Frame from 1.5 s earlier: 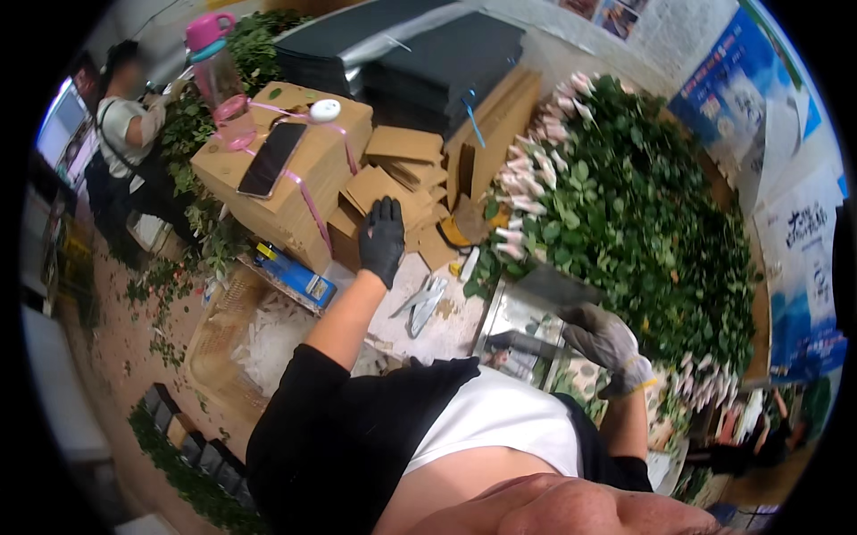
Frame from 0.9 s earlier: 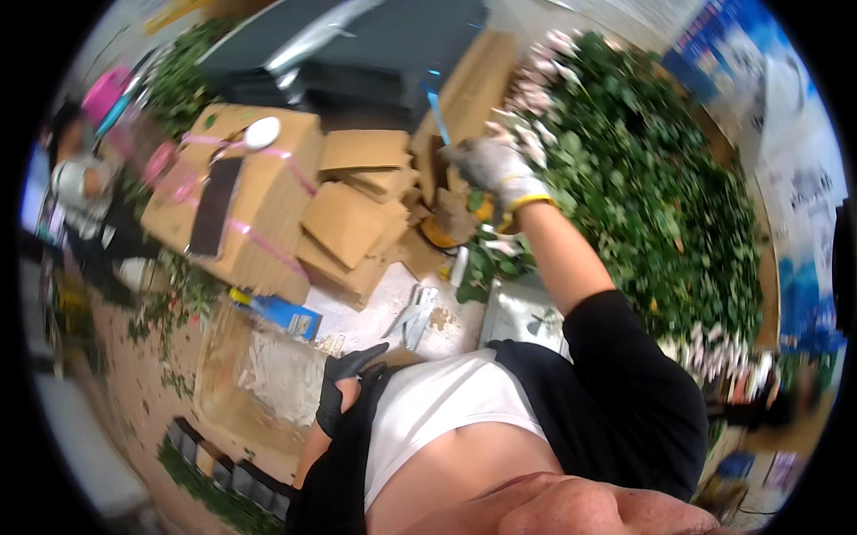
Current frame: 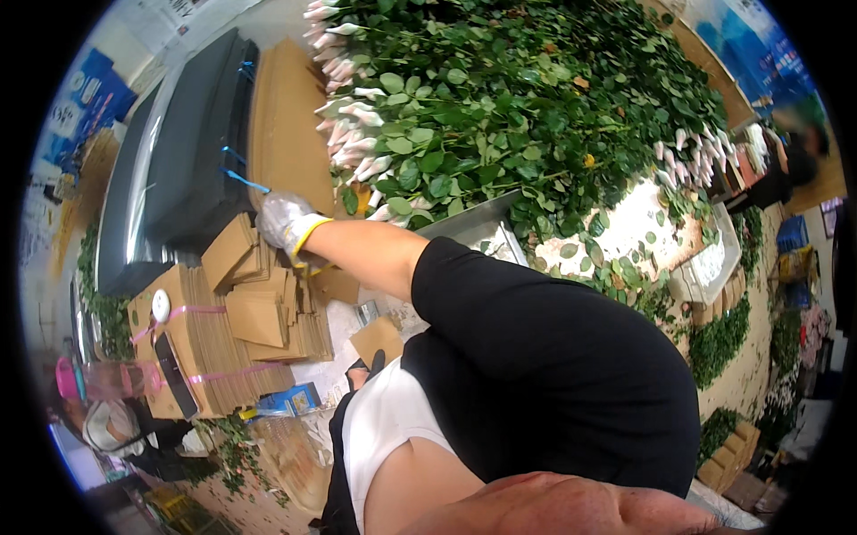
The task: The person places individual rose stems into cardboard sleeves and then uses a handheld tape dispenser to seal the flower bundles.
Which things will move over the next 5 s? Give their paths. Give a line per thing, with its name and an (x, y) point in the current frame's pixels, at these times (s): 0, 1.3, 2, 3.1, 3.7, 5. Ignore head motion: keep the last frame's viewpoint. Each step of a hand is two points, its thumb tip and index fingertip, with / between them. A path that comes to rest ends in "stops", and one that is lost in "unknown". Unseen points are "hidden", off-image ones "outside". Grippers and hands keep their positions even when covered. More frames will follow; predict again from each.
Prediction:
small cardboard insert: (376, 340) (468, 264) (469, 273) (458, 265) (448, 263) (462, 270)
large corrugated cardboard sheet: (288, 127) (471, 220) (471, 248) (468, 242) (472, 243) (459, 238)
left hand: (356, 346)/(356, 331) (457, 294)/(449, 273) (457, 308)/(454, 269) (451, 295)/(445, 263) (439, 296)/(434, 287) (460, 282)/(468, 250)
right hand: (268, 224)/(274, 225) (486, 275)/(486, 279) (505, 257)/(505, 248) (481, 269)/(473, 266) (472, 290)/(480, 290) (494, 290)/(475, 275)

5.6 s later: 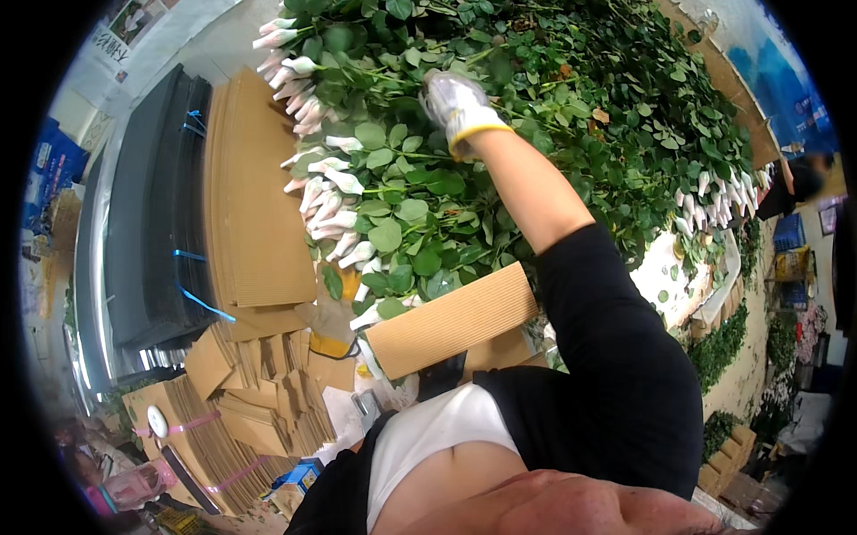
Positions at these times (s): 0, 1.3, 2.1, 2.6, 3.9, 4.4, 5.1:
pink rose stem: hidden (427, 104) (557, 159) (538, 370) hidden (532, 369) (532, 369)
pink rose stem: hidden hidden hidden hidden (414, 219) (541, 292) (527, 353)
right hand: (443, 94)/(446, 98) (422, 87)/(424, 81) (652, 108)/(641, 124) (590, 270)/(571, 256) (395, 253)/(361, 228) (566, 307)/(556, 299) (506, 179)/(493, 158)

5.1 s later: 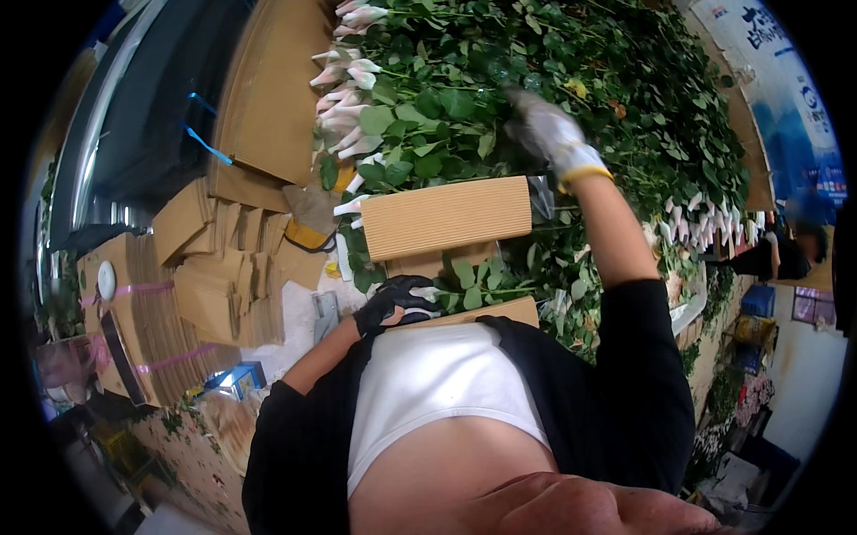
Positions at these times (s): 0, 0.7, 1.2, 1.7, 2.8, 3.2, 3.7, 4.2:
pink rose stem: hidden (579, 70) (577, 78) (542, 238) (501, 275) stops
pink rose stem: hidden hidden hidden hidden (546, 111) (510, 247) (501, 259) (501, 259)
left hand: (424, 317)/(433, 308) (402, 290)/(409, 273) (403, 287)/(408, 267) (424, 304)/(428, 279) (422, 302)/(423, 277) (425, 296)/(421, 267) (416, 297)/(418, 272) (417, 279)/(415, 254)
right hand: (519, 119)/(511, 101) (562, 88)/(552, 74) (610, 62)/(607, 57) (590, 241)/(591, 253) (621, 116)/(604, 88) (541, 257)/(539, 251) (540, 273)/(533, 252) (650, 182)/(647, 170)

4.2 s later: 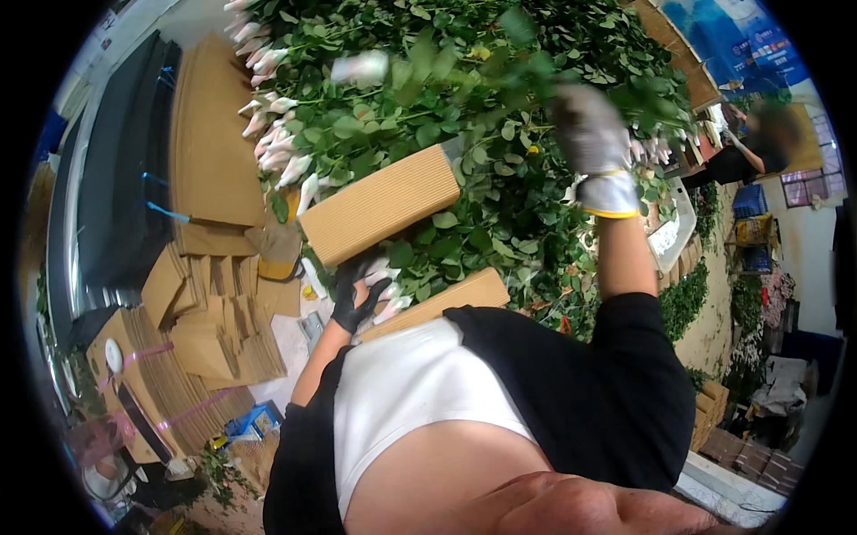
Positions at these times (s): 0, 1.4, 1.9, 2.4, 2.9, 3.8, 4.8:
pink rose stem: (509, 78) (438, 229) (441, 229) (441, 229) (441, 229) (441, 229) (445, 235)
white mesh bud sleeves: hidden (370, 274) (318, 292) hidden hidden (281, 338) (281, 338)
white mesh bud sleeve: hidden (380, 281) (380, 281) (337, 303) hidden hidden hidden
white mesh bud sleeve: hidden (402, 300) (402, 300) (402, 300) (356, 328) (293, 353) (293, 353)
left hand: (388, 280)/(378, 258) (386, 283)/(367, 266) (321, 305)/(324, 298) (334, 314)/(331, 306) (352, 349)/(343, 344) (404, 315)/(395, 286) (403, 304)/(395, 279)
right hand: (561, 106)/(554, 96) (431, 290)/(407, 278) (439, 293)/(406, 279) (436, 289)/(398, 276) (438, 287)/(410, 279) (420, 279)/(412, 272) (390, 254)/(383, 243)

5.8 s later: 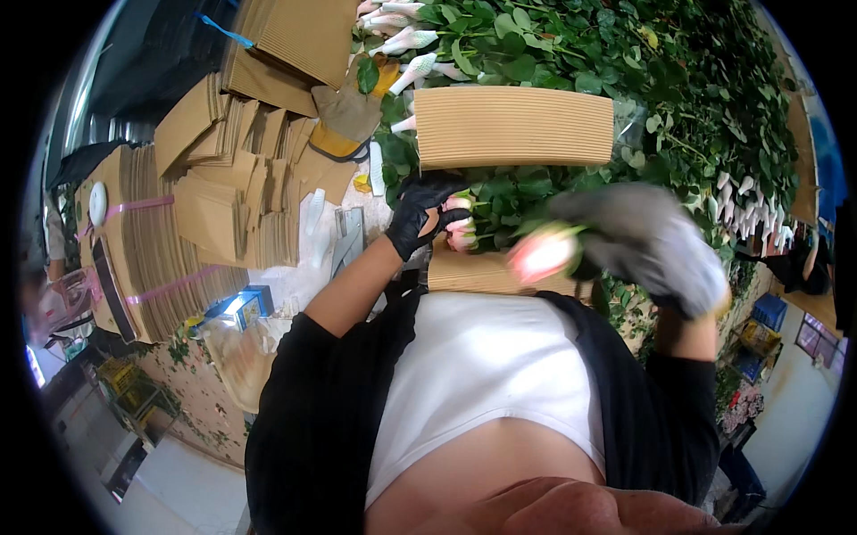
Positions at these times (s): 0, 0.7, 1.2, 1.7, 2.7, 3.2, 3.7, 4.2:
large corrugated cardboard sheet: (305, 33) (305, 33) (305, 33) (305, 33) (509, 144) (512, 166) (526, 121) (517, 144)
small cardboard insert: (185, 123) (185, 123) (185, 123) (185, 123) (185, 123) (185, 123) (179, 132) (562, 235)
pink rose stem: (629, 221) (552, 183) (541, 189) hidden hidden hidden hidden hidden
left hand: (462, 209)/(463, 184) (466, 215)/(466, 183) (440, 231)/(439, 213) (448, 225)/(450, 203) (449, 227)/(430, 230) (477, 233)/(486, 182) (471, 226)/(479, 179) (471, 226)/(479, 176)
right hand: (586, 197)/(568, 174) (504, 186)/(478, 170) (560, 242)/(531, 202) (338, 76)/(350, 49) (485, 231)/(462, 206) (384, 185)/(364, 145) (191, 163)/(193, 154) (562, 235)/(552, 222)

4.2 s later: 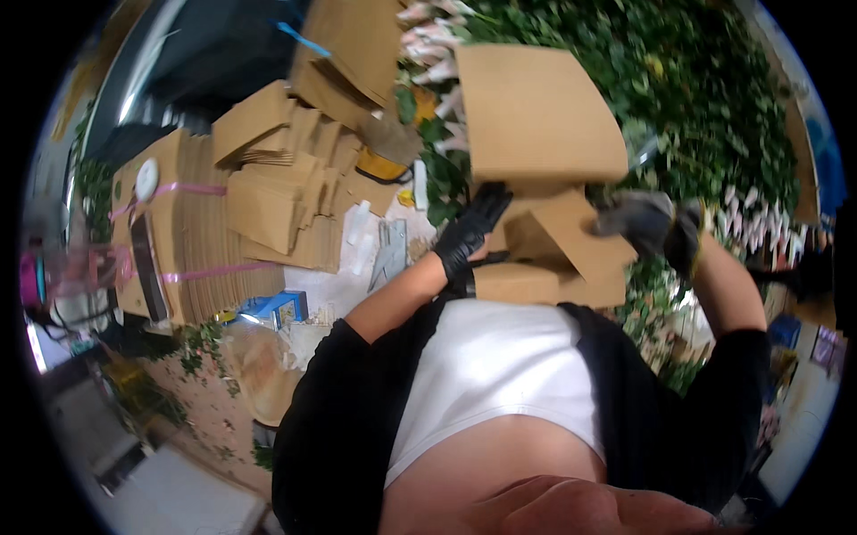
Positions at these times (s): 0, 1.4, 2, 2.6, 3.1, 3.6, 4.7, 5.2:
large corrugated cardboard sheet: (538, 163) (565, 158) (604, 158) (581, 189) (625, 156) stops
small cardboard insert: (584, 235) (558, 217) stops
pink rose stem: hidden hidden (688, 21) (677, 130) (578, 251) stops
pink rose stem: hidden hidden (698, 17) (707, 84) (638, 202) (614, 223) (570, 236) (570, 236)
pink rose stem: hidden hidden hidden hidden hidden hidden (614, 52) outside
left hand: (498, 244)/(505, 196) (476, 248)/(488, 226) (499, 184)/(517, 136) (486, 239)/(493, 234) (473, 219)/(482, 220) (480, 257)/(487, 242) (461, 251)/(472, 227) (472, 244)/(481, 221)
right hand: (585, 233)/(574, 227) (577, 190)/(571, 185) (725, 58)/(722, 41) (743, 146)/(748, 122) (646, 207)/(655, 180) (636, 240)/(629, 228) (634, 80)/(629, 62) (672, 43)/(665, 35)

